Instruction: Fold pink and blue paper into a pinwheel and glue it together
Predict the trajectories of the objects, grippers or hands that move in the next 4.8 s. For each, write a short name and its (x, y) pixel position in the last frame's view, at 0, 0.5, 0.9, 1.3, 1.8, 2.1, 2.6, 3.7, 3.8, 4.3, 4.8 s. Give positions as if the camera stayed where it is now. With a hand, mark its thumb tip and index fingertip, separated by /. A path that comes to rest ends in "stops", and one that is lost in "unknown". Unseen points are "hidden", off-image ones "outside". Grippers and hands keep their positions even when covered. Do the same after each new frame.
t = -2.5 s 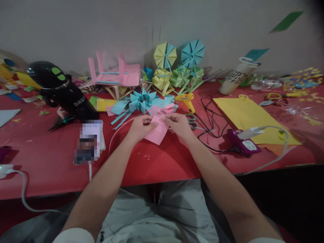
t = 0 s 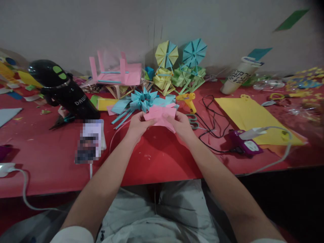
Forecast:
left hand: (160, 119)/(149, 120) (152, 117)/(149, 119) (152, 120)/(151, 118) (151, 118)/(150, 117) (155, 118)/(153, 115) (155, 120)/(152, 116) (157, 121)/(156, 117) (159, 121)/(159, 117) stops
right hand: (164, 114)/(162, 114) (164, 116)/(161, 114) (165, 115)/(168, 117) (162, 118)/(165, 121) (159, 121)/(163, 123) (161, 122)/(165, 122) (162, 124)/(157, 120) (158, 126)/(156, 126) (159, 125)/(157, 125) (159, 125)/(160, 124) (158, 125)/(160, 122)

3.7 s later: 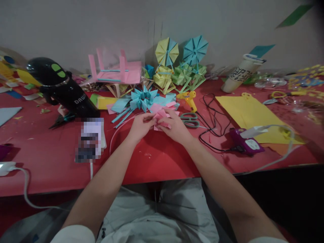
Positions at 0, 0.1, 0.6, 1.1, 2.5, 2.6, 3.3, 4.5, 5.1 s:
right hand: (159, 125)/(157, 125) (160, 124)/(158, 123) (159, 123)/(160, 123) (159, 123)/(160, 121) (163, 118)/(163, 116) (163, 118)/(163, 116) (162, 119)/(168, 102) (161, 123)/(156, 121) (161, 122)/(157, 123)

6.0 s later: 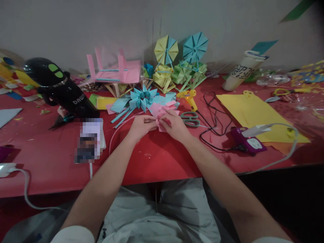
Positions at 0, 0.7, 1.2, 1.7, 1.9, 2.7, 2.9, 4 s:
creased pink origami paper: (163, 119) (161, 121) (160, 118) (159, 114) (158, 114) (159, 114) (162, 114) (161, 115)
left hand: (159, 123)/(159, 120) (151, 122)/(155, 118) (151, 119)/(153, 116) (151, 116)/(151, 113) (150, 116)/(151, 113) (150, 116)/(151, 113) (153, 116)/(154, 114) (161, 118)/(159, 116)
right hand: (161, 121)/(159, 123) (160, 121)/(165, 111) (162, 116)/(164, 112) (161, 115)/(167, 122) stops

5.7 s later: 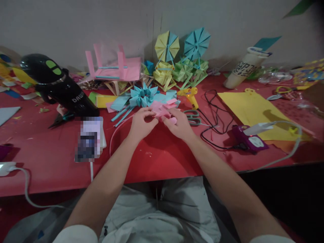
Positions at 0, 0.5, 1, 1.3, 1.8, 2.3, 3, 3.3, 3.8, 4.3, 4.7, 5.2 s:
left hand: (158, 119)/(158, 115) (153, 113)/(157, 113) (150, 115)/(146, 107) (159, 120)/(158, 113) (163, 120)/(161, 116) (163, 119)/(161, 115) (162, 117)/(162, 116) (163, 117)/(162, 116) (163, 119)/(162, 116) (163, 118)/(161, 116) (160, 115)/(157, 113) (156, 119)/(154, 111)
right hand: (161, 117)/(162, 117) (160, 122)/(156, 122) (162, 121)/(159, 118) stops

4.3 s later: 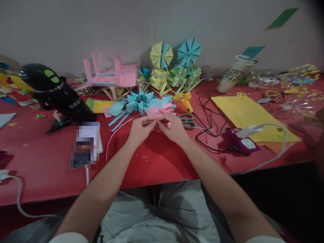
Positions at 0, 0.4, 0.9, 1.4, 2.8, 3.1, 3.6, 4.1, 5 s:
left hand: (158, 123)/(157, 121) (155, 120)/(153, 118) (152, 124)/(150, 116) (152, 126)/(151, 116) (153, 119)/(152, 118) (153, 120)/(152, 119) (153, 117)/(150, 117) (151, 118)/(150, 115) (155, 124)/(154, 123)
right hand: (159, 122)/(157, 124) (158, 122)/(158, 122) (161, 122)/(156, 122) (165, 118)/(165, 111) (158, 121)/(158, 120) (159, 122)/(157, 118) (163, 122)/(158, 121) (161, 121)/(160, 114) (156, 120)/(161, 123)

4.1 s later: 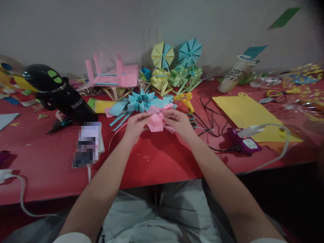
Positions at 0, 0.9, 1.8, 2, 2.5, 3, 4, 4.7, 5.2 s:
creased pink origami paper: (157, 122) (159, 118) (160, 124) (159, 124) (160, 123) (158, 124) (159, 114) (157, 116) (156, 121)
left hand: (152, 118)/(152, 115) (156, 124)/(155, 123) (158, 126)/(160, 126) (159, 125)/(161, 126) (158, 124)/(160, 125) (156, 121)/(156, 123) (151, 114)/(151, 112) (150, 115)/(148, 117) (159, 125)/(154, 122)
right hand: (163, 121)/(162, 114) (157, 119)/(162, 123) (159, 122)/(158, 123) (159, 122)/(158, 124) (160, 123)/(158, 125) (157, 124)/(153, 123) (162, 114)/(165, 110) (156, 120)/(163, 126) (155, 127)/(161, 129)

